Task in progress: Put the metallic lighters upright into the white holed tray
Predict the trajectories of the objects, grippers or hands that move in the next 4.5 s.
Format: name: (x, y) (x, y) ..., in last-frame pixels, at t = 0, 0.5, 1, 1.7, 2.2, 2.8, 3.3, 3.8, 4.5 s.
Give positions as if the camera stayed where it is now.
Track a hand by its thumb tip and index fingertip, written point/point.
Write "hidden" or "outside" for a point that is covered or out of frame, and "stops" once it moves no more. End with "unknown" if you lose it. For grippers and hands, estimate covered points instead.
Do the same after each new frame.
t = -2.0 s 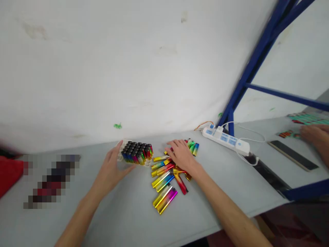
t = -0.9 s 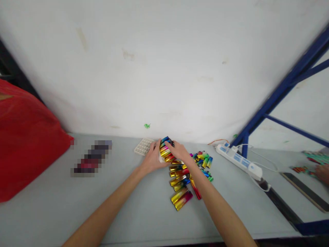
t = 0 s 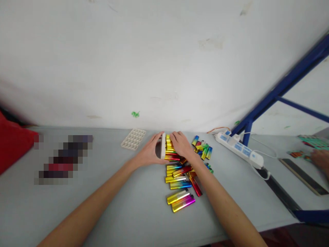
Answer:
bunch of metallic lighters: (172, 147) (173, 148) (174, 148) (178, 150) (178, 149) (180, 149) (181, 150) stops
left hand: (170, 163)/(166, 132) (168, 162)/(165, 132) (168, 162)/(164, 131) (168, 163)/(165, 131) (168, 163)/(164, 131) (169, 164)/(164, 131) (169, 164)/(165, 131) (168, 165)/(168, 135) (169, 166)/(168, 139)
right hand: (170, 139)/(167, 140) (181, 136)/(179, 141) (183, 140)/(183, 144) (167, 148)/(163, 142) (175, 144)/(170, 140) (176, 146)/(172, 146) (175, 147)/(172, 145) (173, 148)/(169, 143) (169, 149)/(165, 145)

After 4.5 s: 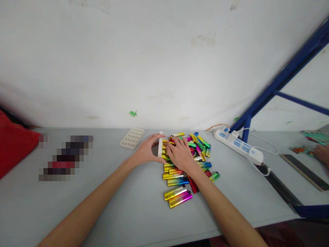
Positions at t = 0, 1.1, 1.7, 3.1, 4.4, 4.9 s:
white holed tray: (160, 145) (156, 145) (157, 146) (143, 136) stops
left hand: (167, 163)/(166, 137) (162, 162)/(161, 137) (163, 165)/(163, 139) (149, 145)/(148, 138) (156, 143)/(150, 133) (155, 145)/(155, 139)
right hand: (167, 147)/(164, 144) (162, 152)/(161, 146) (159, 163)/(159, 151) (163, 158)/(162, 151) (163, 156)/(163, 151) (169, 141)/(168, 146)

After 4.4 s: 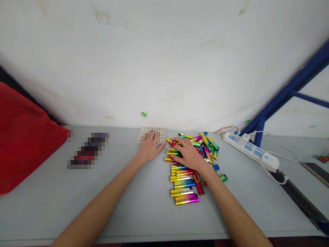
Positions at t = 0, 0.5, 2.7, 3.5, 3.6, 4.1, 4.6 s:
white holed tray: (152, 135) (152, 135) (161, 151) (161, 151) (161, 151) (161, 151) (161, 154)
blue and gold lighter: hidden hidden (182, 146) (181, 145) (181, 143) (173, 142) (157, 146)
left hand: (164, 142)/(159, 133) (163, 144)/(163, 139) (153, 160)/(155, 140) (155, 160)/(155, 146) (155, 160)/(155, 146) (154, 161)/(155, 143) (155, 165)/(152, 143)
right hand: (170, 155)/(170, 150) (176, 141)/(175, 146) (180, 139)/(183, 151) (180, 134)/(179, 150) (181, 133)/(175, 147) (170, 142)/(170, 141) (159, 148)/(157, 146)

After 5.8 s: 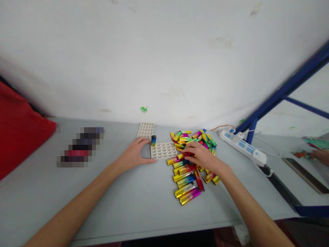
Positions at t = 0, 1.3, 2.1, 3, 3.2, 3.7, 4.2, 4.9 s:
red and gold lighter: (186, 155) (166, 144) (171, 148) (159, 144) (155, 143) stops
right hand: (184, 157)/(180, 154) (161, 139)/(165, 150) (161, 144)/(169, 154) (155, 146)/(156, 147) (152, 147)/(155, 146) (170, 158)/(171, 159) (201, 190)/(196, 184) (201, 181)/(199, 173)

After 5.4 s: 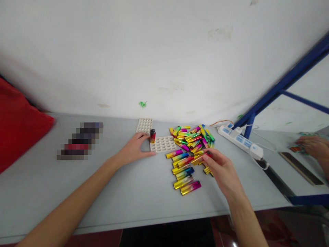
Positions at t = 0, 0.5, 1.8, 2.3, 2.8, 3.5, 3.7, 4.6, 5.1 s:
red and gold lighter: (202, 157) (178, 134) (170, 141) (160, 139) (153, 140) stops
blue and gold lighter: (185, 174) (185, 174) (185, 174) (185, 174) (185, 174) (185, 174) (185, 172) (187, 141) (171, 141)
right hand: (202, 155)/(202, 151) (172, 124)/(171, 131) (163, 140)/(164, 145) (155, 139)/(156, 142) (161, 142)/(160, 144) (201, 173)/(195, 170) (192, 171)/(186, 167) (189, 130)/(186, 132) (162, 134)/(169, 148)

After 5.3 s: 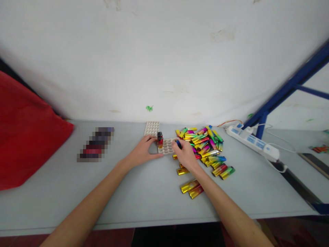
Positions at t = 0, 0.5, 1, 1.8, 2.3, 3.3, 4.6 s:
blue and gold lighter: (178, 144) (177, 146) (168, 147) (161, 145) stops
silver and gold lighter: (186, 171) (186, 171) (186, 171) (186, 171) (187, 170) (177, 140) (164, 146)
right hand: (169, 140)/(176, 150) (168, 144)/(173, 150) (162, 144)/(169, 152) (171, 145)/(171, 146) (196, 170)/(192, 167) (173, 128)/(178, 145) (160, 143)/(166, 147)

